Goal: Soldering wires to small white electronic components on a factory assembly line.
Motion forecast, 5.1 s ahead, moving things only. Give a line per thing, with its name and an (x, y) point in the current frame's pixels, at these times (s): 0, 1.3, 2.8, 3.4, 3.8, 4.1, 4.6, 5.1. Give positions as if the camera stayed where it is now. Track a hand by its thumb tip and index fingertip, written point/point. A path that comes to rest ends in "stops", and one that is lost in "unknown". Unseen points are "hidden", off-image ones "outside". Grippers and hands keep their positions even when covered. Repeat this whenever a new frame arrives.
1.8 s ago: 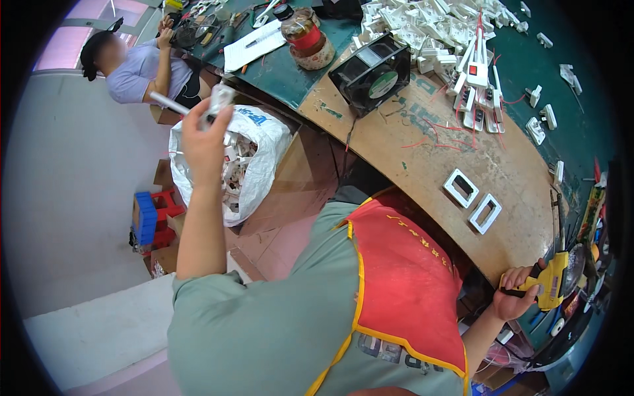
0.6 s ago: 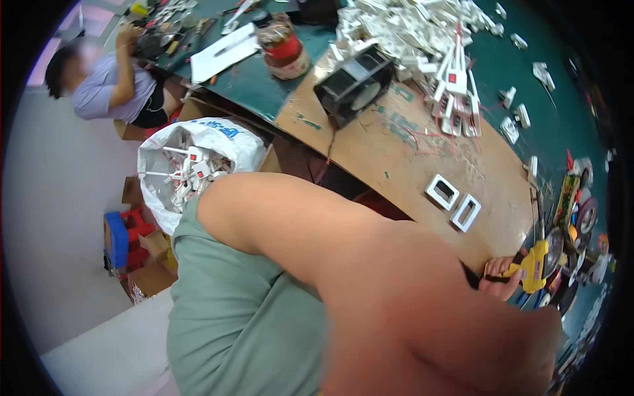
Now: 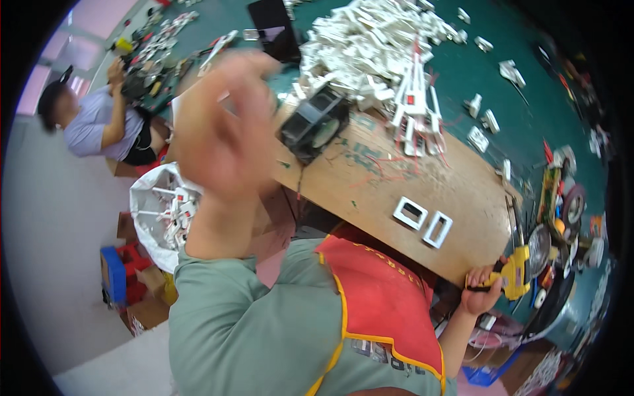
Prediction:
white plastic plug base: (477, 140) (477, 140) (474, 206) (438, 227) (440, 229) (436, 227) (433, 228) (432, 224)
left hand: (259, 81)/(243, 55) (178, 77)/(167, 69) (457, 213)/(459, 206) (423, 251)/(429, 234) (426, 241)/(441, 226) (420, 241)/(439, 227) (419, 238)/(441, 219) (408, 231)/(429, 205)

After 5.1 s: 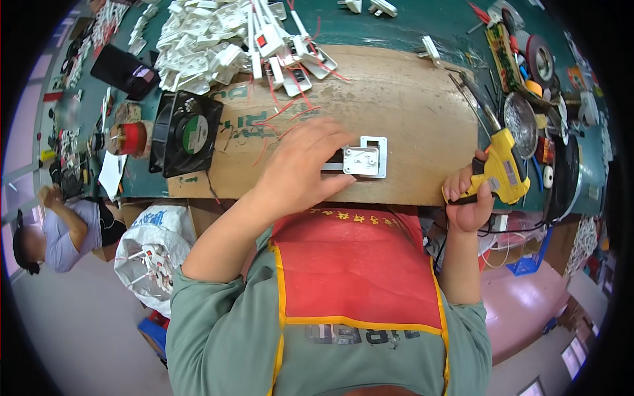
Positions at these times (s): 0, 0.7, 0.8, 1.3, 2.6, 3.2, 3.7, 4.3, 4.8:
yellow soldering gun: (502, 163) (500, 165) (499, 164) (500, 163) (504, 163) (504, 163) (493, 186) (463, 224) (462, 220)
left hand: (346, 177)/(352, 138) (302, 97)/(293, 87) (274, 66)/(268, 62) (311, 25)/(303, 20) (331, 143)/(338, 128) (315, 192)/(329, 182) (360, 169)/(365, 162) (357, 163)/(359, 159) (357, 163)/(360, 159)
right hand: (488, 184)/(476, 149) (486, 187)/(474, 152) (485, 186)/(474, 152) (484, 183)/(472, 151) (490, 185)/(475, 147) (489, 186)/(475, 148) (476, 219)/(462, 169) (446, 267)/(442, 217) (452, 258)/(439, 222)

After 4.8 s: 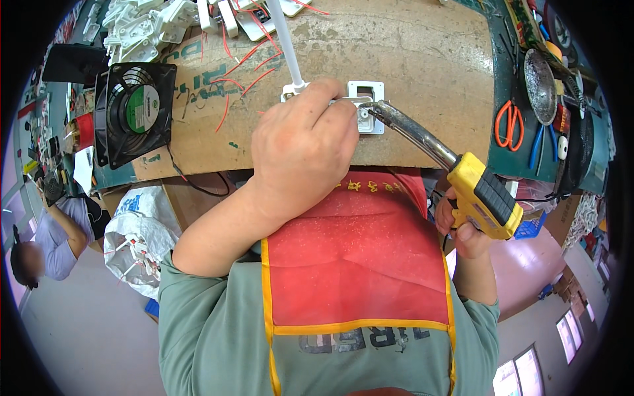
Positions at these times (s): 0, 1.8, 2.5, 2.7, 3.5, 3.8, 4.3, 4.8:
yellow soldering gun: (475, 188) (479, 188) (495, 194) (495, 194) (494, 192) (494, 192) (481, 193) (479, 194)
left hand: (344, 115)/(347, 110) (346, 115)/(349, 112) (345, 116)/(348, 113) (344, 116)/(347, 113) (275, 131)/(267, 118) (277, 126)/(273, 118) (299, 117)/(304, 104) (299, 116)/(308, 102)
right hand: (464, 236)/(447, 187) (462, 234)/(449, 182) (475, 242)/(459, 171) (476, 242)/(458, 173) (473, 235)/(456, 171) (473, 236)/(454, 171) (459, 242)/(449, 179) (455, 247)/(447, 178)

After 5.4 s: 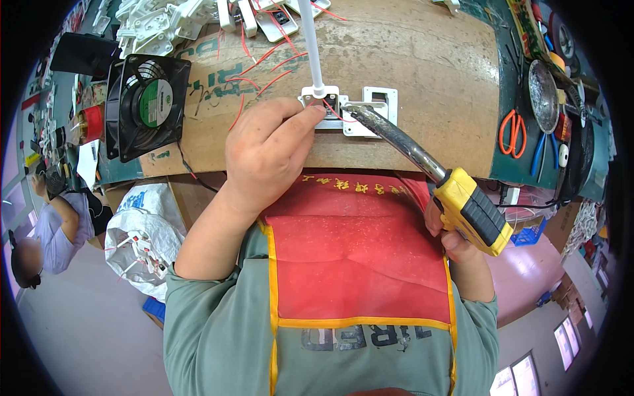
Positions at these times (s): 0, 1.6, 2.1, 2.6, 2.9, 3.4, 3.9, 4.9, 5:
yellow soldering gun: (465, 203) (461, 198) (472, 197) (471, 196) (473, 195) (480, 194) (474, 194) (446, 205) (446, 205)
short red wire: (274, 80) (274, 80) (274, 80) (274, 80) (274, 80) (274, 80) (282, 76) (321, 115) (321, 116)
left hand: (304, 122)/(318, 110) (306, 127)/(317, 114) (308, 126)/(318, 114) (307, 125)/(317, 113) (310, 126)/(316, 114) (266, 86)/(260, 82) (273, 82)/(268, 80) (315, 126)/(311, 121) (315, 127)/(312, 122)
right hand: (441, 241)/(435, 217) (435, 232)/(428, 199) (445, 240)/(441, 192) (442, 239)/(440, 189) (448, 241)/(442, 187) (457, 236)/(448, 180) (454, 237)/(440, 182) (412, 231)/(423, 229) (413, 231)/(423, 229)

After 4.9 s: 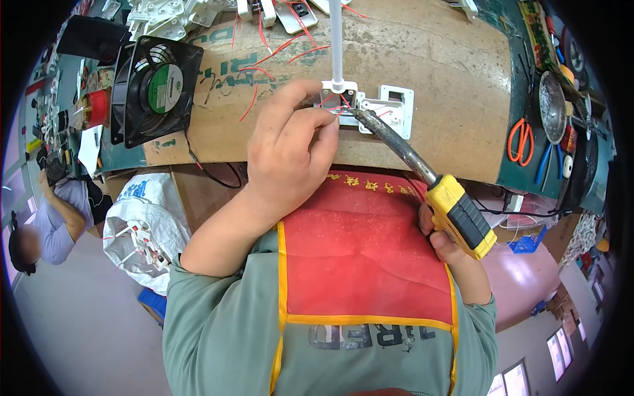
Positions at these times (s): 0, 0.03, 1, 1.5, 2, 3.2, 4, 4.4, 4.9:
yellow soldering gun: (453, 208) (453, 208) (453, 207) (454, 208) (463, 214) (488, 216) (468, 224) stops
short red wire: (337, 110) (337, 111) (337, 109) hidden hidden (371, 127) (387, 124) stops
right hand: (418, 233)/(429, 231) (419, 232)/(429, 231) (419, 233)/(430, 230) (419, 233)/(430, 231) (426, 235)/(433, 228) (463, 248)/(455, 209) (441, 246)/(443, 240) (438, 244)/(441, 239) (436, 242)/(441, 239)

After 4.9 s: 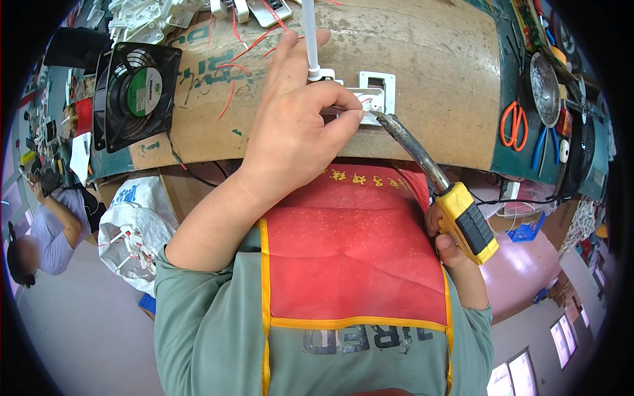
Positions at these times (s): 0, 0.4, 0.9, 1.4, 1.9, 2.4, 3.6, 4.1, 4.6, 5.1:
yellow soldering gun: (460, 215) (462, 216) (462, 216) (474, 223) (483, 217) (564, 176) (518, 124) (521, 123) (516, 125) (511, 131)
white plastic plug base: (365, 105) (365, 105) (365, 105) (365, 105) (365, 105) (365, 105) (357, 112) (82, 195) hidden hidden
white switch housing with tube: (321, 78) (321, 78) (321, 78) (321, 78) (321, 78) (321, 78) (319, 91) (87, 221) hidden hidden
right hand: (429, 233)/(434, 230) (432, 235)/(436, 232) (431, 236)/(435, 231) (449, 248)/(445, 227) (455, 238)/(456, 222) (543, 173)/(550, 157) (501, 155)/(480, 108) (508, 149)/(488, 102) (504, 156)/(482, 107) (495, 156)/(477, 112)

